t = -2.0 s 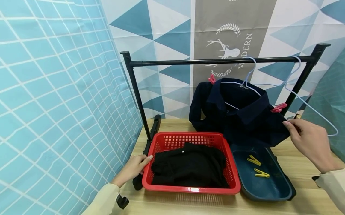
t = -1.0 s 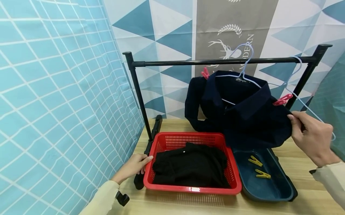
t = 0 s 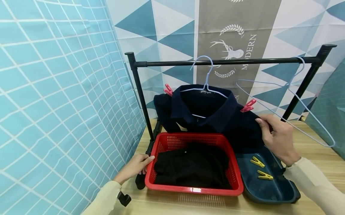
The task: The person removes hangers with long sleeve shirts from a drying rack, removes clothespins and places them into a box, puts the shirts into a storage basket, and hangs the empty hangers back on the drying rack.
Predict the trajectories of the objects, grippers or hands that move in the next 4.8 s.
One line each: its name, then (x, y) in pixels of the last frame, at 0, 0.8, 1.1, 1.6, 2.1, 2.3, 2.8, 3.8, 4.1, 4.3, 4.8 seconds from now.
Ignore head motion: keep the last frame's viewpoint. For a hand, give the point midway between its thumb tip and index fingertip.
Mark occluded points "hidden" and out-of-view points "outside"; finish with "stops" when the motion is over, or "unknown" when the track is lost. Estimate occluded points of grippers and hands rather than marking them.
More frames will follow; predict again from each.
navy collared shirt: (211, 119) (201, 130) (201, 133) (198, 148) (198, 151) stops
light blue wire hanger: (205, 90) (195, 107) (195, 109) (192, 130) (189, 142) (189, 143) (189, 147) stops
pink clothespin: (248, 106) (240, 120) (243, 123) (237, 139) (228, 149) (227, 150) (225, 152) stops
pink clothespin: (168, 90) (155, 110) (154, 113) (152, 138) (154, 151) (154, 152) (154, 155) stops
right hand: (256, 120) (248, 135) (252, 137) (247, 151) (237, 160) (235, 162) (234, 163) (232, 161) (227, 154) stops

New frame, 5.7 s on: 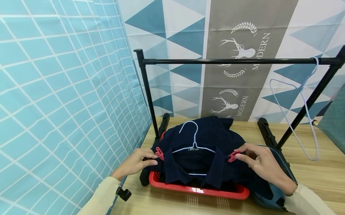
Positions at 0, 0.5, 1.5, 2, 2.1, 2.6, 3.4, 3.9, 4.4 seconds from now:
pink clothespin: (233, 156) (236, 155) (245, 149) (252, 150) (252, 150) (256, 152) (264, 155) (267, 158) (269, 161)
right hand: (235, 156) (238, 154) (247, 148) (254, 150) (254, 150) (259, 151) (266, 154) (269, 157) (271, 159)

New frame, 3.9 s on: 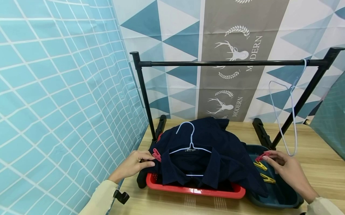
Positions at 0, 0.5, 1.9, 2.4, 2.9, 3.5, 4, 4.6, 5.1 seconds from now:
pink clothespin: (262, 157) (264, 160) (263, 168) (262, 172) stops
right hand: (264, 156) (266, 158) (262, 170) (263, 169) (263, 164) (256, 157) (249, 153) (238, 153) (227, 155)

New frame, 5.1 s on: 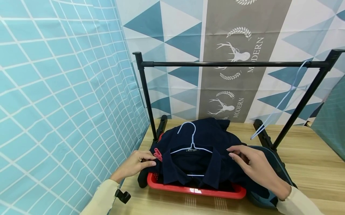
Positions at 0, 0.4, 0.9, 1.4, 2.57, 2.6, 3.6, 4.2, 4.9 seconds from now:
right hand: (228, 155) (218, 156) (205, 155) (190, 156) (156, 160) (156, 160) (150, 157) (150, 162) (151, 160)

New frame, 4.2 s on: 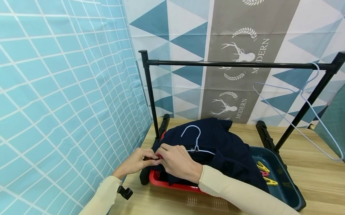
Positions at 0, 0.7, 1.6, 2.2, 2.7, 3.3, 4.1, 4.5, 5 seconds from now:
pink clothespin: (160, 156) (159, 154) (159, 150) (165, 152) (173, 153) (182, 153) (194, 150) (200, 148) (205, 148)
right hand: (153, 160) (154, 157) (153, 152) (159, 154) (168, 153) (177, 152) (190, 149) (197, 148) (203, 147)

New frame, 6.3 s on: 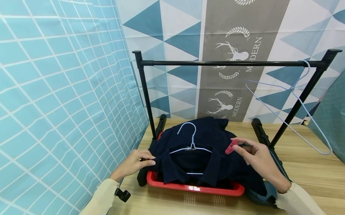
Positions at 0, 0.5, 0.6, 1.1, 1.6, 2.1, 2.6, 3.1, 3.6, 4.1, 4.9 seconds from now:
pink clothespin: (231, 148) (246, 150) (248, 151) (253, 155) (260, 160) (264, 166) (267, 170) (268, 172) (270, 182) (272, 188) hidden
right hand: (232, 145) (247, 148) (248, 149) (253, 152) (259, 157) (261, 166) (262, 172) (264, 174) (262, 170) (247, 162) (241, 167)

